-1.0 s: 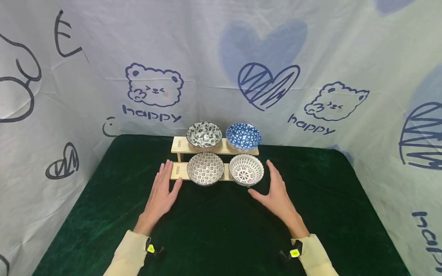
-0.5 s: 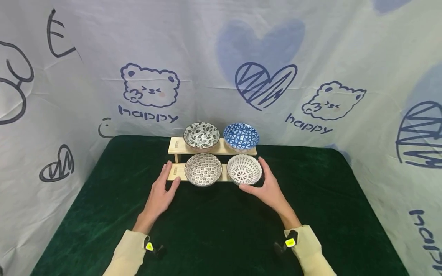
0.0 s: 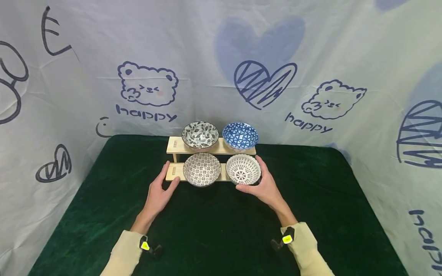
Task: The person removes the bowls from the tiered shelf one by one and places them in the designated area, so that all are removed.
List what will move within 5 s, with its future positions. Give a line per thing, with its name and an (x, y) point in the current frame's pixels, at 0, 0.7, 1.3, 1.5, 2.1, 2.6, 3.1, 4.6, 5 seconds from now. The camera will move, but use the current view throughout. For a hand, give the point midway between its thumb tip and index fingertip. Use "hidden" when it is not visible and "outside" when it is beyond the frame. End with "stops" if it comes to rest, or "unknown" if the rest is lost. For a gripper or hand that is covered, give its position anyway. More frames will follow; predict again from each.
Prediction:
white bowl with radial pattern: (243, 169) (243, 169) (243, 170) (243, 170) (243, 170) (249, 169) (264, 166) (281, 163) (280, 163)

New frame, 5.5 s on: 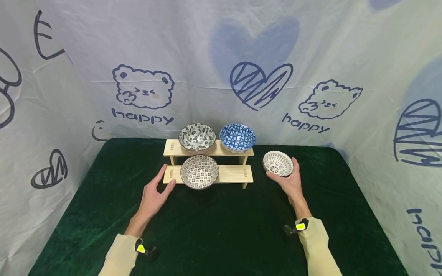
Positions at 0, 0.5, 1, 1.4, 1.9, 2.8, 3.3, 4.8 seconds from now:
right hand: (277, 163) (279, 160) (278, 156) (264, 162) (242, 173) (210, 174) (204, 170) (206, 170)

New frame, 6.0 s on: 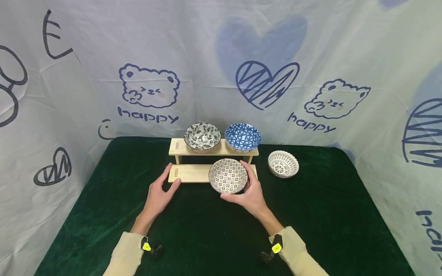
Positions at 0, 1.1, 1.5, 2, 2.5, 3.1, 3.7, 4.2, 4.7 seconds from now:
brown checkered bowl: (228, 176) (267, 173) (277, 169) (293, 163) (308, 160) (319, 164) stops
right hand: (230, 174) (267, 172) (276, 168) (291, 162) (305, 159) (314, 163) (313, 167) stops

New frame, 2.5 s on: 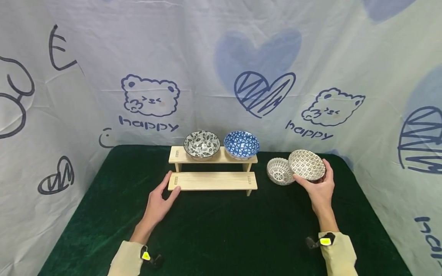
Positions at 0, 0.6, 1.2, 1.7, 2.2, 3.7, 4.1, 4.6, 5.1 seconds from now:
brown checkered bowl: (307, 166) (317, 170) stops
right hand: (303, 165) (313, 169) (311, 173) (315, 172) (315, 173) (270, 161) (255, 156) (248, 150) (244, 145)

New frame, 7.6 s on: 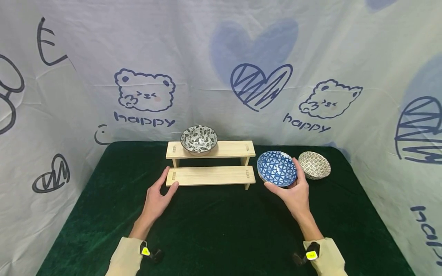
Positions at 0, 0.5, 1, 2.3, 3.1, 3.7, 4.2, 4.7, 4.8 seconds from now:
blue patterned bowl: (277, 169) (287, 185) (289, 195) stops
right hand: (277, 167) (285, 183) (287, 192) (293, 185) (245, 161) (220, 147) (210, 141) (205, 139) (205, 138)

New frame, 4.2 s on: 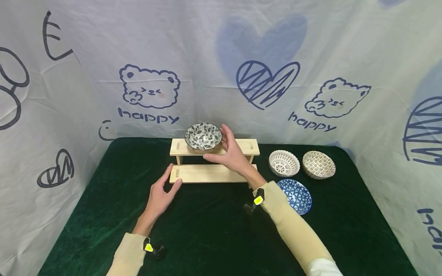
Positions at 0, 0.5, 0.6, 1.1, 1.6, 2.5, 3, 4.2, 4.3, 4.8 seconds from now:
black and white floral bowl: (203, 136) (203, 136) (204, 136) (204, 136) (211, 137) (232, 147) (258, 154) (312, 177) (317, 178) (337, 191)
right hand: (214, 139) (209, 137) (209, 136) (208, 136) (214, 137) (233, 146) (259, 154) (310, 174) (314, 176) (332, 188)

